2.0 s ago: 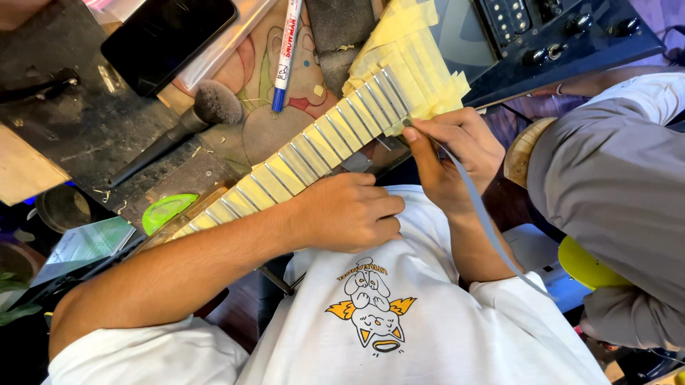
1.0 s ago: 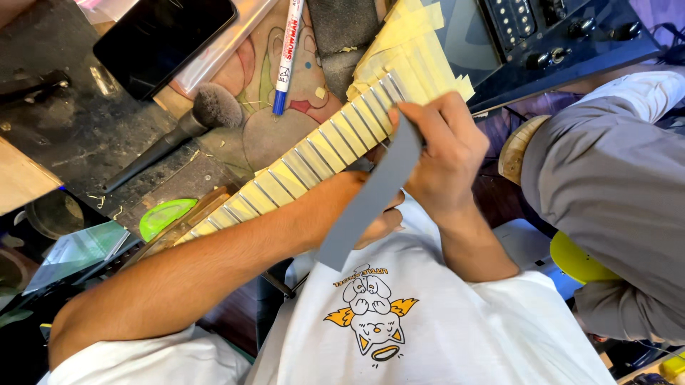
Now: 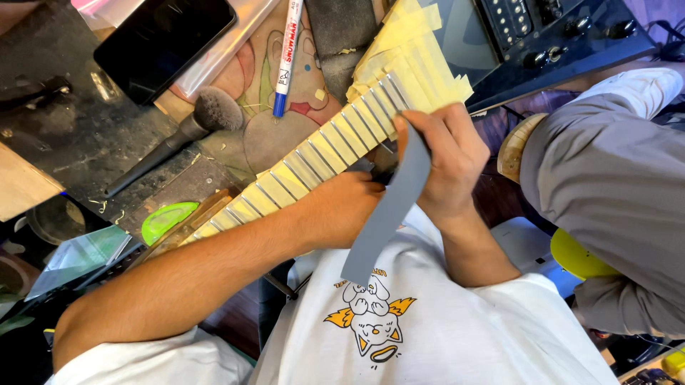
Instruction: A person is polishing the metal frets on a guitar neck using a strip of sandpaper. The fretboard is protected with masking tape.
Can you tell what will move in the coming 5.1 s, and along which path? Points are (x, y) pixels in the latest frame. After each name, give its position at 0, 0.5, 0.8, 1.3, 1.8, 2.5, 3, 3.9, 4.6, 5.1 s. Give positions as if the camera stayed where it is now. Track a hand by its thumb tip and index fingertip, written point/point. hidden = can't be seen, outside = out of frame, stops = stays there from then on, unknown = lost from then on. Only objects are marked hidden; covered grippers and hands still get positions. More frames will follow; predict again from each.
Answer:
gray sandpaper strip: (394, 203) (395, 206) (332, 141) (337, 149) (340, 147) (424, 216) (339, 154) (338, 146) (424, 208) (384, 190)
right hand: (396, 115)/(400, 121) (397, 114)/(400, 113) (373, 73)/(381, 82) (372, 74)/(380, 83) (375, 78)/(381, 84) (407, 129)/(414, 127) (386, 88)/(385, 85) (373, 74)/(380, 83) (405, 122)/(407, 123) (400, 115)/(400, 110)

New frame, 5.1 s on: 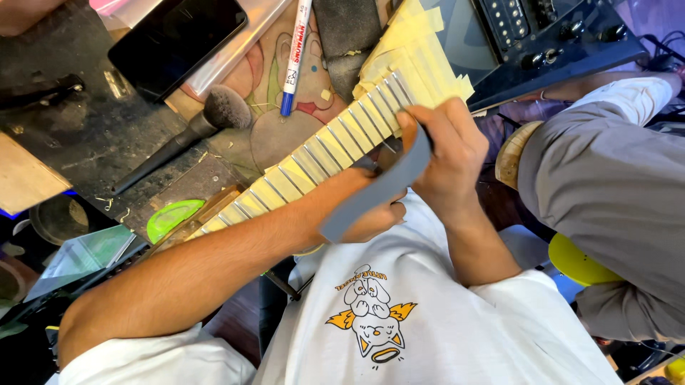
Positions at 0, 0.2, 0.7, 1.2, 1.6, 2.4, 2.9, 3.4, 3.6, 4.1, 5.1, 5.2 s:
gray sandpaper strip: (387, 185) (381, 177) (345, 148) (330, 130) (348, 151) (430, 215) (404, 201) (407, 199) (336, 136) (351, 152) (389, 188) (397, 196)
right hand: (402, 111)/(402, 107) (391, 91)/(393, 94) (379, 76)/(380, 79) (374, 65)/(378, 74) (376, 75)/(381, 82) (415, 133)/(419, 134) (404, 116)/(409, 116) (401, 106)/(404, 109) (380, 72)/(379, 74) (385, 82)/(390, 89) (403, 104)/(403, 102) (409, 113)/(410, 108)

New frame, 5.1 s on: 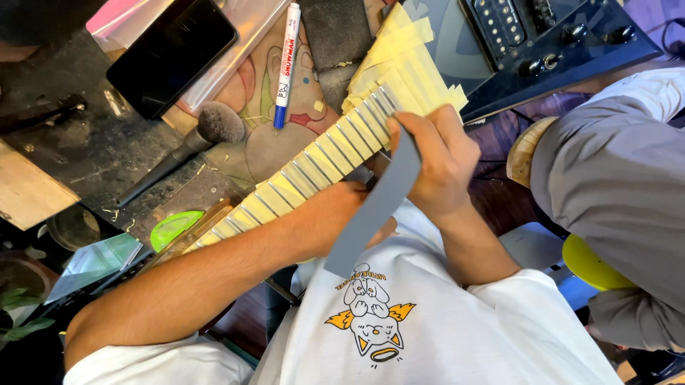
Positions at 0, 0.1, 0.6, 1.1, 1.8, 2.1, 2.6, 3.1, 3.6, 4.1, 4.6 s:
gray sandpaper strip: (381, 202) (389, 210) (390, 210) (444, 259) (453, 279) (455, 277) (453, 275) (451, 278) (453, 265) (492, 236) (487, 215)
left hand: (379, 220)/(364, 228) (392, 223)/(366, 230) (395, 223)/(374, 221) (400, 227)/(388, 220) (408, 226)/(397, 225) (405, 223)/(399, 224) (402, 222)/(400, 222) (406, 222)/(400, 219) (415, 230)/(405, 223) (412, 220)/(415, 215) (415, 219)/(415, 209)
right hand: (393, 119)/(395, 115) (400, 127)/(402, 121) (391, 121)/(396, 122) (418, 186)/(422, 185) (430, 168)/(424, 142) (422, 154)/(412, 127) (436, 147)/(413, 126) (466, 174)/(449, 148) (404, 219)/(409, 215) (413, 213)/(413, 206) (407, 210)/(418, 202)

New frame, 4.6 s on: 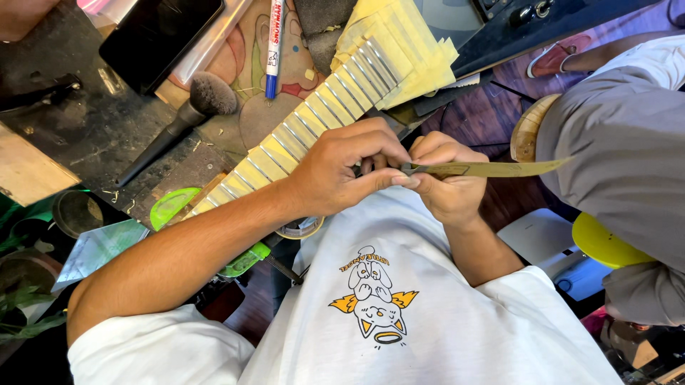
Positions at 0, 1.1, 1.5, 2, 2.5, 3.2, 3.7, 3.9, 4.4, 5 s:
gray sandpaper strip: (484, 169) (470, 118) (460, 124) (459, 133) (471, 114) (482, 117) (496, 118) (493, 197) (522, 248) (482, 234)
left hand: (408, 174)/(409, 165) (410, 179)/(417, 178) (419, 186)/(416, 181) (421, 189)/(417, 182) (418, 190)/(416, 186) (407, 175)/(412, 170) (409, 183)/(407, 175) (417, 192)/(418, 184) (423, 202)/(422, 193) (416, 193)/(410, 182)
right hand: (403, 175)/(414, 167) (428, 181)/(422, 184) (420, 185)/(431, 185) (421, 187)/(423, 175) (415, 190)/(421, 175) (433, 210)/(418, 170) (426, 221)/(421, 183) (414, 202)/(420, 177) (419, 188)/(424, 191) (415, 167)/(415, 170)

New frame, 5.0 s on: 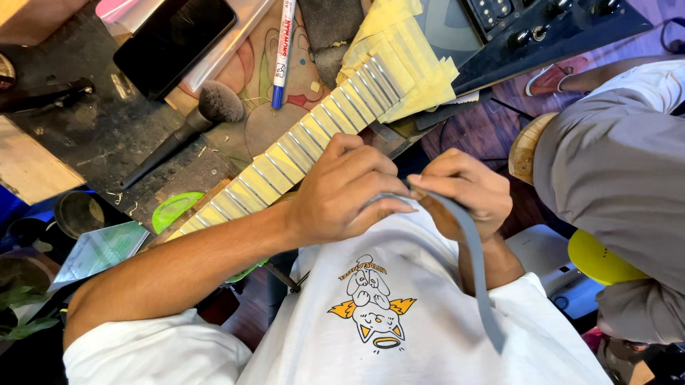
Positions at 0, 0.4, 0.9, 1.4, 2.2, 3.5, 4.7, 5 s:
gray sandpaper strip: (475, 248) (454, 189) (403, 193) (387, 195) (324, 134) (316, 126) (383, 190) (368, 181)
left hand: (411, 206)/(406, 196) (404, 211)/(385, 212) (385, 196)/(375, 209) (377, 202)/(366, 203) (364, 185)/(372, 200) (368, 191)/(371, 200) (380, 194)/(371, 195) (375, 195)/(372, 199)
right hand: (411, 181)/(412, 184) (389, 119)/(395, 116) (382, 110)/(386, 113) (380, 108)/(382, 107) (360, 74)/(359, 75) (354, 70)/(351, 67) (372, 102)/(380, 105) (367, 98)/(371, 98)

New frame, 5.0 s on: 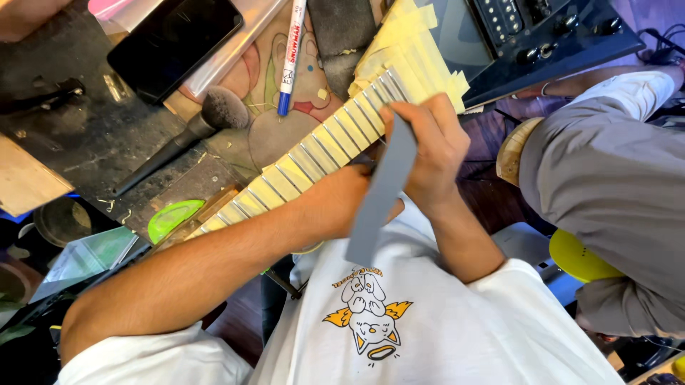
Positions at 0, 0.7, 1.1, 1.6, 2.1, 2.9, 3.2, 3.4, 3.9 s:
gray sandpaper strip: (383, 190) (445, 214) (439, 195) (412, 194) (406, 201) (390, 195) (329, 133) (394, 197) (390, 195)
right hand: (385, 107)/(388, 106) (410, 131)/(414, 131) (398, 118)/(399, 118) (396, 116)/(398, 115) (389, 111)/(392, 112) (389, 114)/(395, 117) (362, 70)/(369, 80) (389, 116)/(395, 119) (389, 109)/(390, 108)

